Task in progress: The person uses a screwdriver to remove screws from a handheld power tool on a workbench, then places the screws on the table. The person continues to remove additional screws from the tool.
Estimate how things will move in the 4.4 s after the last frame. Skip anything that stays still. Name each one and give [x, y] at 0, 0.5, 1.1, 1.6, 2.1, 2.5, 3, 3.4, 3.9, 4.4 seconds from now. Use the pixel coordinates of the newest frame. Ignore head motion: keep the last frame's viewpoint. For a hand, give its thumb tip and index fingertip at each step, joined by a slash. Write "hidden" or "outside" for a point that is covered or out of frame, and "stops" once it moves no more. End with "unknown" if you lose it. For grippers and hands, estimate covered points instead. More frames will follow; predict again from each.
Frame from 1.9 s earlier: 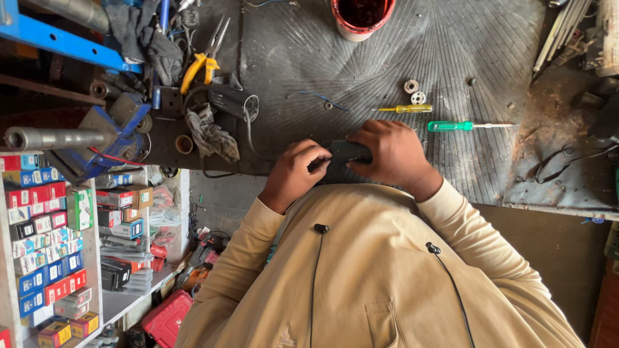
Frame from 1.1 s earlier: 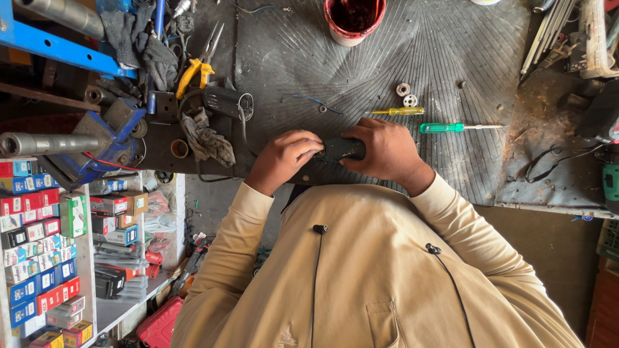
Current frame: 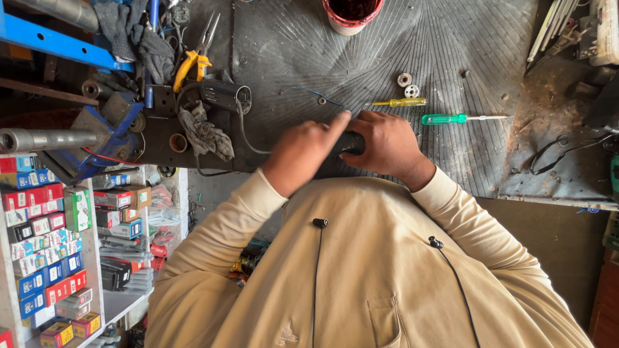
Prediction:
teal angle grinder: [350, 142] [346, 141] [348, 141] [349, 140] [358, 127] [363, 124] [361, 139] [354, 140] [352, 137] [347, 139]
left hand: [325, 139]/[341, 114] [310, 152]/[313, 144] [315, 148]/[313, 144] [309, 146]/[311, 137] [243, 169]/[233, 158] [314, 135]/[298, 101] [301, 132]/[302, 119] [303, 139]/[297, 136] [308, 146]/[304, 123] [303, 144]/[298, 120]
right hand: [345, 157]/[348, 132] [343, 156]/[345, 131] [344, 156]/[348, 132] [346, 153]/[348, 117] [401, 118]/[394, 125] [370, 148]/[423, 105] [383, 177]/[411, 127] [385, 167]/[384, 141] [363, 142]/[391, 121] [368, 138]/[387, 128]

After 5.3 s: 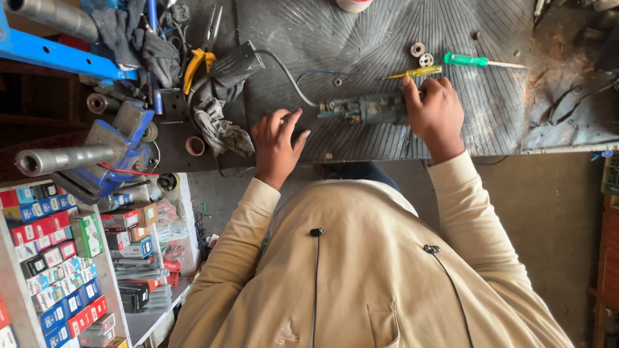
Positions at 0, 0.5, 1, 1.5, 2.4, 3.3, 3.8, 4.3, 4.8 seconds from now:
teal angle grinder: [375, 108] [377, 102] [374, 115] [374, 112] [400, 107] [415, 105] [404, 108] stops
green-handled screwdriver: [482, 62] [482, 62] [482, 62] [482, 62] [482, 62] [499, 51] [456, 136] stops
left hand: [307, 134]/[300, 114] [320, 124]/[315, 116] [265, 119]/[261, 116] [268, 130]/[269, 115] [415, 134]/[430, 85] [432, 123]/[432, 87] [442, 132]/[431, 79] [441, 134]/[414, 76] [427, 132]/[416, 69]
right hand: [406, 81]/[421, 97] [406, 78]/[418, 95] [416, 92]/[427, 92] [428, 116]/[433, 109] [438, 144]/[444, 98] [508, 55]/[508, 31] [478, 153]/[470, 130] [474, 150]/[465, 130] [474, 144]/[465, 126]

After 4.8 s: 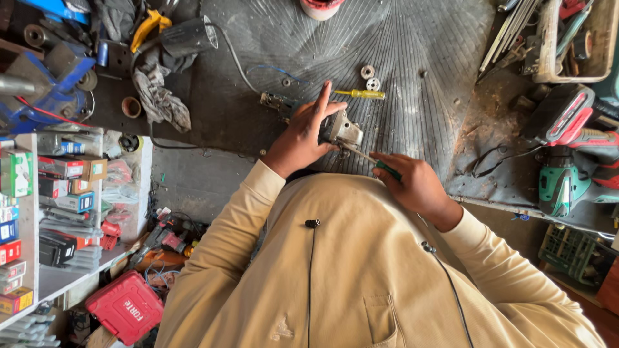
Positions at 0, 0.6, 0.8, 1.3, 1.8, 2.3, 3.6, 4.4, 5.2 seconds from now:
left hand: [339, 150]/[327, 83] [338, 148]/[329, 80] [339, 147]/[329, 76] [339, 150]/[328, 76] [339, 152]/[329, 80] [340, 153]/[326, 81] [343, 154]/[335, 86] [349, 153]/[330, 82] [351, 153]/[328, 82]
right hand: [374, 172]/[371, 152] [377, 157]/[371, 162] [376, 165]/[374, 150] [376, 166]/[376, 154] [379, 169]/[382, 157] [379, 169]/[384, 159] [381, 170]/[384, 169] [386, 169]/[384, 165] [388, 166]/[384, 166]

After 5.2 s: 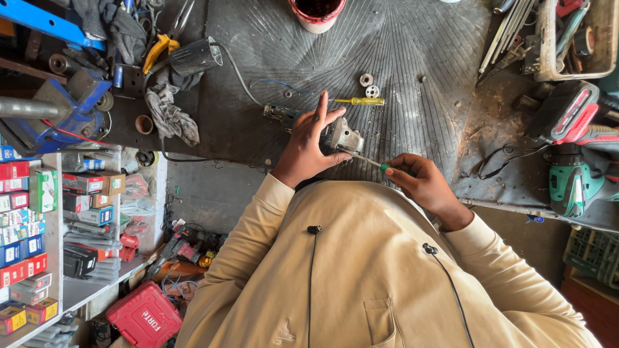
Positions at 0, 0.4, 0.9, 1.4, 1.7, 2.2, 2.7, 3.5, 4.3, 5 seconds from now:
left hand: [350, 160]/[323, 92] [350, 159]/[324, 92] [347, 158]/[327, 94] [347, 159]/[327, 94] [346, 158]/[328, 95] [346, 158]/[328, 95] [357, 169]/[366, 126] [372, 165]/[366, 158] [371, 167]/[371, 160] [394, 184]/[398, 163]
right hand: [388, 171]/[385, 171] [393, 165]/[395, 172] [387, 164]/[390, 170] [380, 171]/[380, 167] [384, 162]/[373, 173] [381, 168]/[380, 164] [399, 158]/[398, 152] [396, 175]/[399, 167] [398, 179]/[399, 168] [407, 176]/[406, 175]

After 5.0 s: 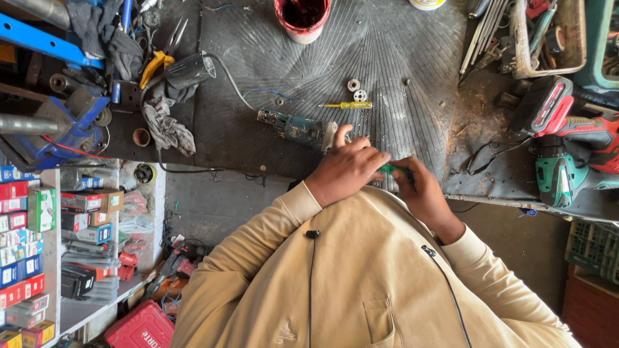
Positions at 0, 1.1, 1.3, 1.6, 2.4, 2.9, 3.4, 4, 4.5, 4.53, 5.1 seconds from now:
green-handled screwdriver: [382, 167] [372, 171] [371, 168] [371, 168] [377, 166] [423, 154] [390, 142] [376, 144] stops
left hand: [383, 179]/[386, 158] [339, 165]/[340, 171] [320, 160]/[325, 162] [325, 156]/[326, 158] [328, 159]/[331, 153] [328, 136]/[329, 130] [334, 150]/[335, 146] [323, 82]/[321, 79] [335, 102]/[338, 120] stops
right hand: [396, 173]/[395, 171] [377, 183]/[381, 168] [365, 182]/[370, 165] [363, 169]/[370, 165] [368, 170]/[376, 165] [411, 164]/[411, 145] [398, 152]/[396, 138] [375, 154]/[384, 140] stops

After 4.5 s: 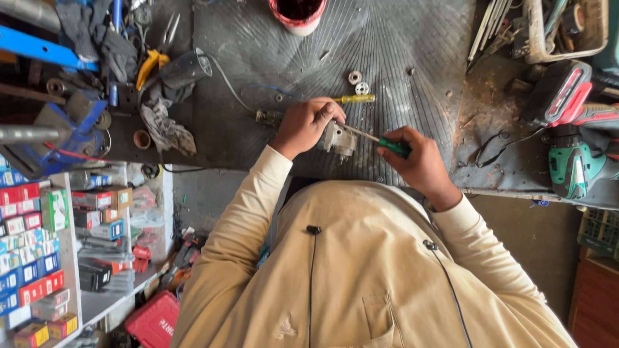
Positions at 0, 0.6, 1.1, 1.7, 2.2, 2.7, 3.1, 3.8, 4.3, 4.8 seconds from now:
left hand: [335, 103]/[338, 120] [338, 106]/[338, 119] [330, 102]/[336, 88] [339, 102]/[346, 97] [356, 125]/[349, 122] [353, 125]/[347, 122] [353, 124]/[344, 121] [352, 126]/[344, 122] stops
right hand: [380, 152]/[389, 139] [381, 150]/[388, 140] [379, 133]/[370, 154] [379, 140]/[378, 124] [382, 144]/[389, 136] [382, 143]/[388, 129] [382, 139]/[384, 140] [386, 130]/[388, 118] [384, 150]/[389, 137] [385, 148]/[387, 130]

